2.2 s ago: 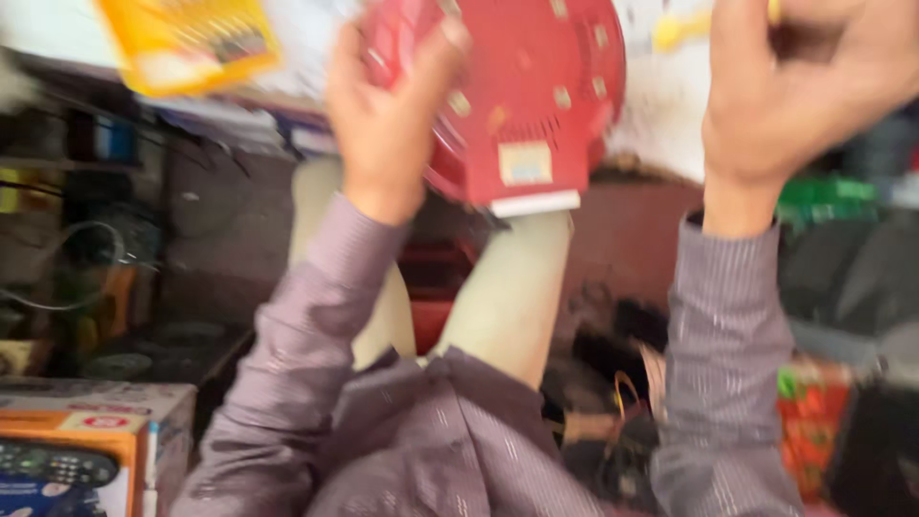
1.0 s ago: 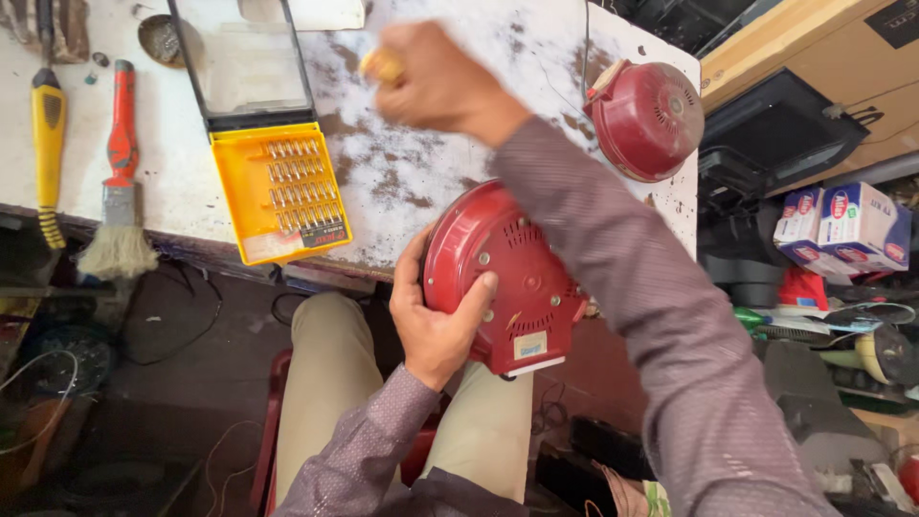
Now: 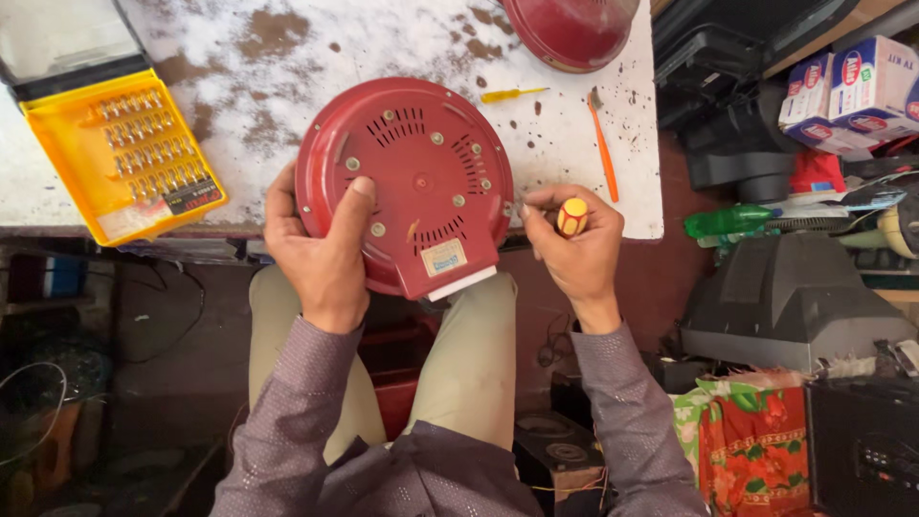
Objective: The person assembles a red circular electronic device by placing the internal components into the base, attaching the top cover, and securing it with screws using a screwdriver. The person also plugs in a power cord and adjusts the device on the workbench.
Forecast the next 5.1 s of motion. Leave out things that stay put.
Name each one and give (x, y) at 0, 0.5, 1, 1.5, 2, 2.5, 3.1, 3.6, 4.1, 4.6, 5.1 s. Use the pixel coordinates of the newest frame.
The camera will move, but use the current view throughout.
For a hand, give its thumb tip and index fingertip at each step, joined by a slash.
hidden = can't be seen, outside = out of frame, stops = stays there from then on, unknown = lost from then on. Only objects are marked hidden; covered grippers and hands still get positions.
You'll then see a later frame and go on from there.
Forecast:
red and yellow screwdriver: (572, 217) (548, 222) (544, 243) (578, 192) (583, 182) (573, 180) (574, 191) (575, 188) (557, 166) (553, 182) (544, 182)
right hand: (529, 211)/(531, 196) (523, 207)/(527, 196) (523, 223)/(518, 203) (555, 205)/(556, 177) (558, 189)/(589, 162) (549, 186)/(573, 156) (549, 203)/(567, 167) (552, 201)/(570, 166) (564, 167)/(581, 113) (541, 166)/(576, 152) (557, 167)/(590, 156)

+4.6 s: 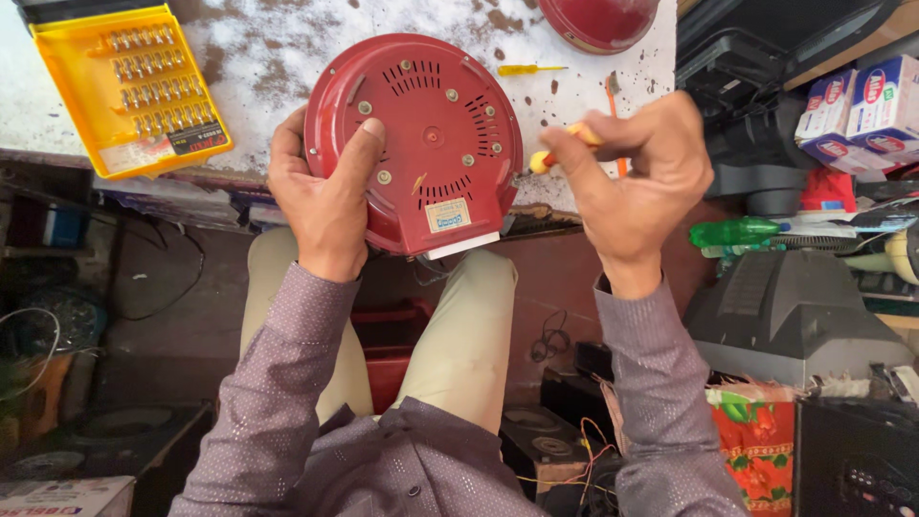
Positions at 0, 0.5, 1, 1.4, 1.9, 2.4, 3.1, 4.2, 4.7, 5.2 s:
red circular electronic device: (416, 144) (416, 142) (416, 143) (413, 143) (414, 145) (414, 145) (416, 144) (450, 152) (471, 123) (453, 135)
red and yellow screwdriver: (561, 149) (553, 149) (558, 155) (563, 149) (563, 145) (563, 150) (564, 166) (534, 228) (540, 227) (547, 227)
left hand: (369, 128)/(331, 103) (369, 126)/(327, 102) (370, 128)/(331, 103) (367, 127)/(329, 104) (368, 129)/(330, 106) (367, 126)/(331, 105) (372, 127)/(329, 101) (450, 173)/(363, 95) (490, 191)/(466, 77) (500, 208)/(535, 124)
right hand: (550, 133)/(588, 119) (567, 134)/(602, 125) (566, 143)/(607, 145) (569, 134)/(611, 136) (568, 142)/(604, 135) (568, 134)/(602, 136) (562, 143)/(598, 147) (522, 219)/(528, 182) (469, 212)/(474, 190) (458, 202)/(457, 182)

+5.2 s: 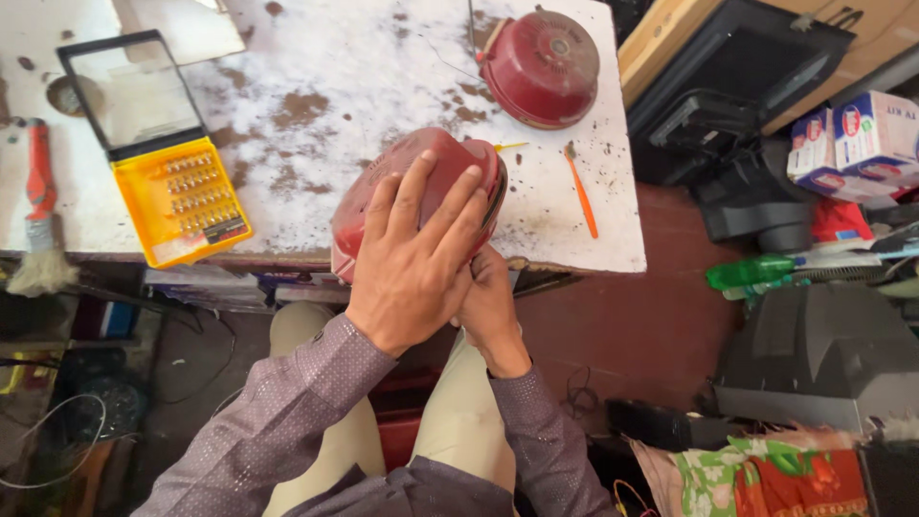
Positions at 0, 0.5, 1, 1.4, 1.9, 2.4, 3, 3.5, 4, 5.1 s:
red circular electronic device: (421, 204) (411, 227) (413, 191) (373, 177) (385, 183) (383, 194) (366, 195) (382, 202) (377, 202) (368, 199)
red and yellow screwdriver: (509, 271) (511, 268) (496, 215) (475, 192) (472, 191) (491, 224) (479, 264) (578, 218) (587, 192) (449, 262)
left hand: (462, 257)/(474, 188) (429, 296)/(433, 241) (415, 259)/(416, 188) (369, 249)/(363, 158) (413, 255)/(397, 156) (426, 246)/(416, 186) (435, 270)/(437, 238) (433, 284)/(408, 200) (421, 292)/(412, 194) (385, 266)/(396, 203)
right hand: (437, 259)/(435, 243) (471, 278)/(497, 205) (448, 224)/(485, 152) (432, 228)/(440, 134) (421, 221)/(426, 156) (437, 226)/(450, 191) (451, 252)/(453, 228) (565, 212)/(568, 189) (578, 174)/(573, 166) (414, 276)/(441, 207)

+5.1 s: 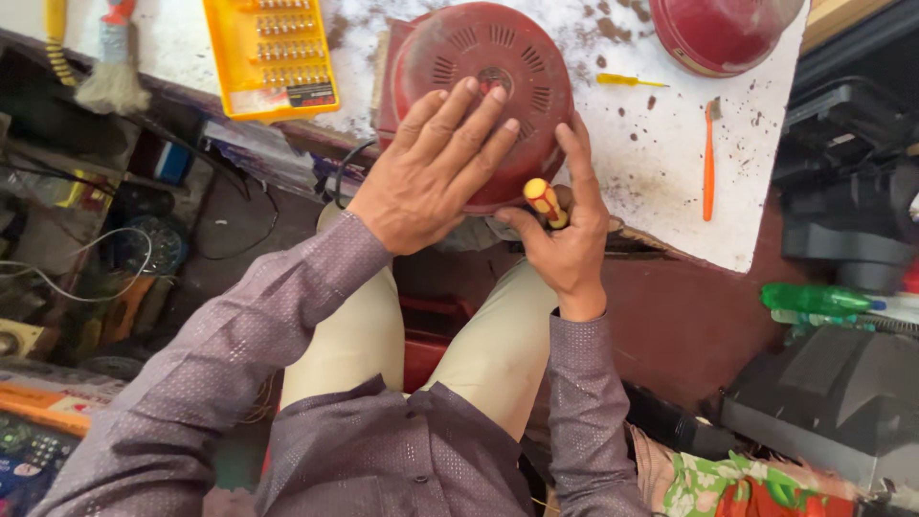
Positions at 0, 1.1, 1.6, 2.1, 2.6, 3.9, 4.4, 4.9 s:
red circular electronic device: (478, 103) (483, 98) (520, 65) (557, 49) (572, 44) (464, 110) (458, 105) (452, 100)
red and yellow screwdriver: (546, 204) (528, 218) (606, 160) (640, 143) (627, 132) hidden hidden hidden
left hand: (469, 188)/(512, 117) (449, 190)/(394, 75) (537, 167)/(478, 25) (580, 146)/outside (582, 133)/outside (486, 168)/(516, 146) unknown
right hand: (499, 209)/(559, 137) (512, 198)/(528, 126) (568, 172)/(623, 47) (577, 161)/(661, 38) (574, 142)/(660, 11) unknown

